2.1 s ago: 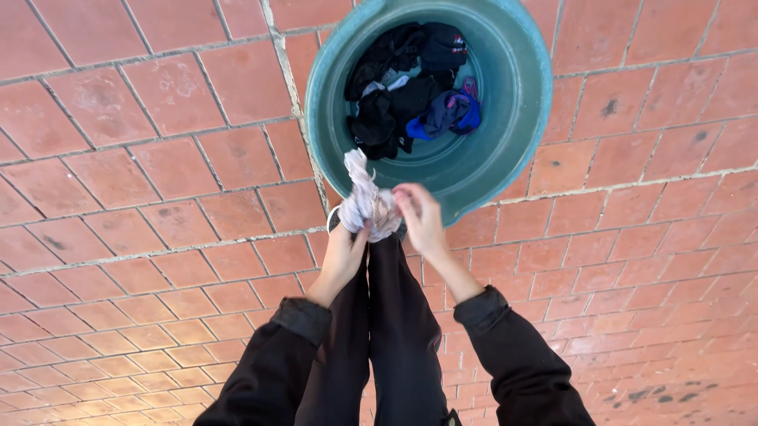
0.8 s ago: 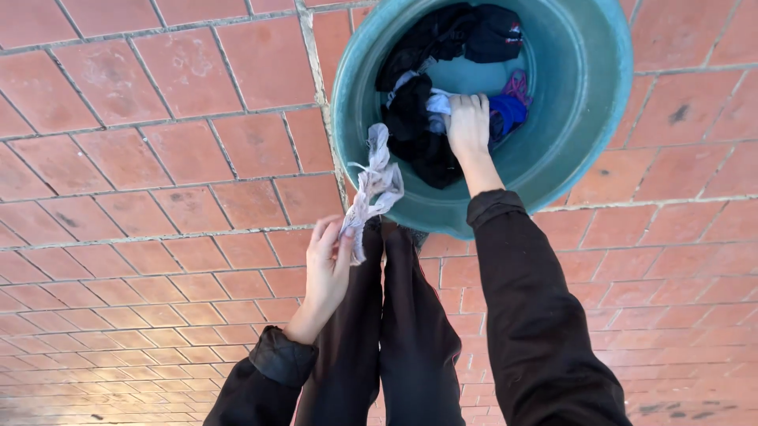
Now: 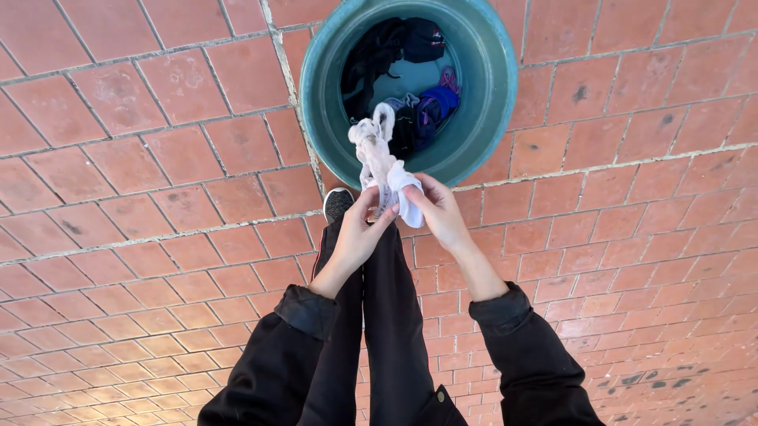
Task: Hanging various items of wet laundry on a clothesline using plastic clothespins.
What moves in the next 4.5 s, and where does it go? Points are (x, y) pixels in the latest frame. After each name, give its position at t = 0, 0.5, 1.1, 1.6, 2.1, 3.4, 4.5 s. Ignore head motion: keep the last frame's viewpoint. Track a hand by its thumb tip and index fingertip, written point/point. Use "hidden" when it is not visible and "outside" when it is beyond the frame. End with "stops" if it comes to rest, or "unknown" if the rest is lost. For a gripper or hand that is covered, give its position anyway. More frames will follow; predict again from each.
pale pink underwear: (374, 148) (375, 163) (342, 171) (325, 148) (329, 138) outside hidden
white underwear: (406, 193) (390, 221) (309, 208) (284, 164) (285, 158) hidden hidden
black lace bra: (371, 57) (371, 57) (371, 57) (371, 57) (375, 97) outside hidden
left hand: (403, 210)/(394, 191) (371, 209)/(364, 206) (325, 213)/(324, 204) (316, 214)/(305, 199) (316, 208)/(279, 183) outside unknown
right hand: (402, 188)/(400, 176) (408, 205)/(424, 214) (365, 211)/(360, 203) (401, 71)/(397, 48) (397, 102)/(403, 93) outside outside

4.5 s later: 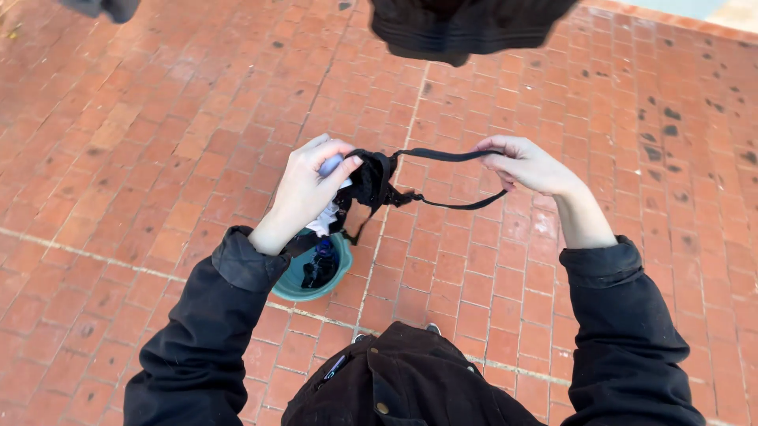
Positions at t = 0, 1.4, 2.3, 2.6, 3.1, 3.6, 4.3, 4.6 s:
pale pink underwear: (322, 220) (597, 259) (558, 249) (595, 248) (680, 291) outside outside outside
white underwear: (333, 169) (620, 210) (582, 223) (653, 225) outside outside outside outside
black lace bra: (377, 180) (712, 275) (676, 256) (730, 277) outside outside outside outside
left hand: (356, 159)/(358, 161) (664, 210)/(631, 213) (608, 239)/(594, 229) (688, 242)/(680, 233) outside outside outside outside
right hand: (487, 160)/(476, 153) outside outside outside outside outside outside outside

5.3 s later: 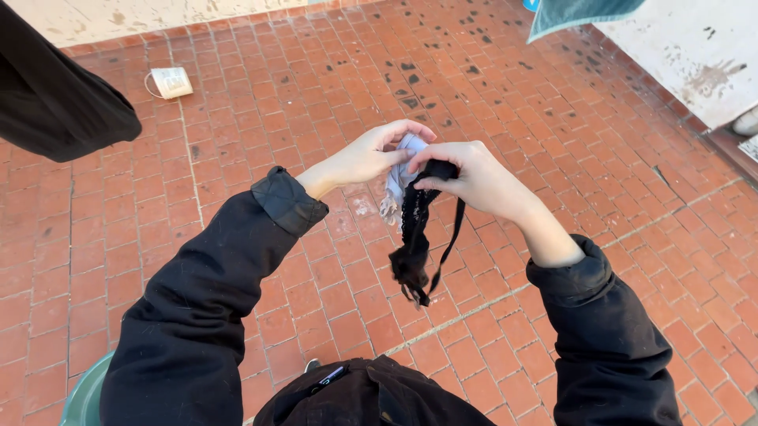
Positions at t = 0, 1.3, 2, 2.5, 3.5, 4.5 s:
pale pink underwear: (392, 201) outside outside outside outside hidden
white underwear: (406, 156) outside outside outside outside hidden
black lace bra: (416, 231) outside outside outside outside hidden
left hand: (414, 153)/(432, 134) outside unknown
right hand: (418, 187)/(414, 170) outside outside outside outside (88, 249)/(78, 254)

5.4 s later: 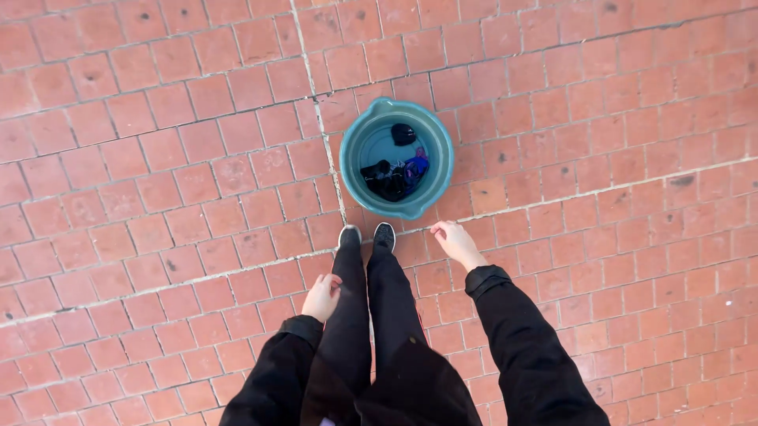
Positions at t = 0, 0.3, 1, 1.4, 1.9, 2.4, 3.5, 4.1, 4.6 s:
long black sock: hidden hidden (396, 182) (404, 190) (386, 195) (355, 197) (377, 174) (350, 169) (359, 171)
long black sock: hidden hidden (382, 179) (382, 179) (382, 179) (383, 188) (382, 167) (354, 165) hidden
short black sock: hidden hidden (376, 131) (376, 131) (376, 131) (376, 131) (376, 131) (368, 155) (369, 156)
left hand: (339, 290)/(340, 281) (350, 243)/(353, 235) (364, 201)/(366, 195) (392, 194)/(382, 191) (373, 180)/(380, 188) (347, 202)/(346, 204) (367, 184)/(365, 183) (338, 186)/(335, 175) (353, 186)/(360, 180)
right hand: (437, 234)/(432, 233) (416, 212)/(412, 212) (401, 193)/(398, 188) (412, 187)/(411, 187) (396, 212)/(393, 208) (375, 194)/(377, 191) (373, 192)/(370, 183) (383, 173)/(379, 166) (372, 180)/(372, 176)

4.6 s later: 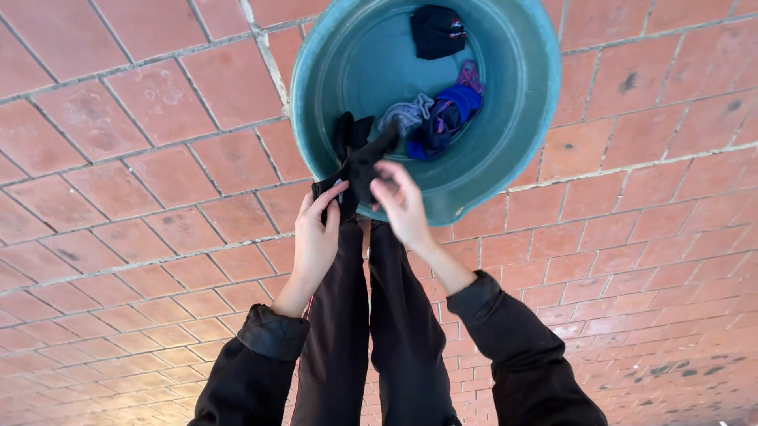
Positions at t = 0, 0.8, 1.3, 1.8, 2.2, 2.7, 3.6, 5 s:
long black sock: (343, 166) (344, 165) (342, 199) outside hidden hidden outside outside
short black sock: (367, 163) (336, 145) (340, 197) hidden hidden hidden hidden hidden
black ankle sock with logo: (437, 32) (430, 39) (460, 103) outside hidden hidden outside outside
left hand: (332, 203)/(347, 188) (331, 210)/(330, 201) (334, 235)/(334, 227) outside unknown
right hand: (373, 181)/(373, 166) (437, 78)/(448, 25) (481, 117)/(485, 94) outside/(735, 421) unknown

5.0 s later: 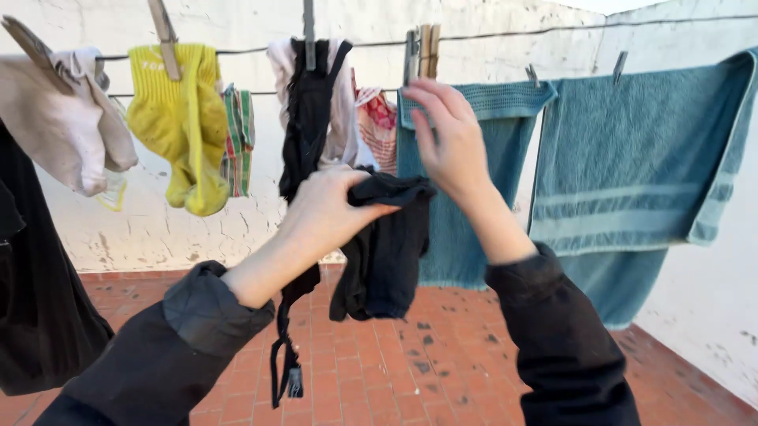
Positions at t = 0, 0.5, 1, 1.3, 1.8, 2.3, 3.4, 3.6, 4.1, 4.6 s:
long black sock: (361, 260) (377, 206) (398, 184) (392, 176) (393, 194) (374, 213) (392, 206) (391, 206) (470, 192) (522, 100)
black ankle sock with logo: (397, 243) (406, 162) (427, 139) (426, 40) (421, 96) (419, 111) (427, 110) (407, 103) stops
gray plastic clothespin: (411, 57) (411, 57) (411, 57) (411, 57) (471, 66) (520, 74) (430, 64) (431, 45) stops
left hand: (396, 209)/(377, 201) (414, 116)/(392, 107) (425, 100)/(411, 87) (406, 64)/(407, 3) (409, 75)/(422, 50) (402, 93)/(416, 70) (419, 116)/(423, 77) (425, 149)/(434, 118) (488, 105)/(500, 108) (549, 12)/(552, 20)
right hand: (411, 108)/(402, 89) (477, 46)/(477, 27) (454, 95)/(443, 79) outside (462, 65)/(476, 44) (500, 82)/(507, 68) (430, 55)/(428, 53) (462, 37)/(473, 20) (582, 47)/(575, 35) (575, 78)/(579, 51)

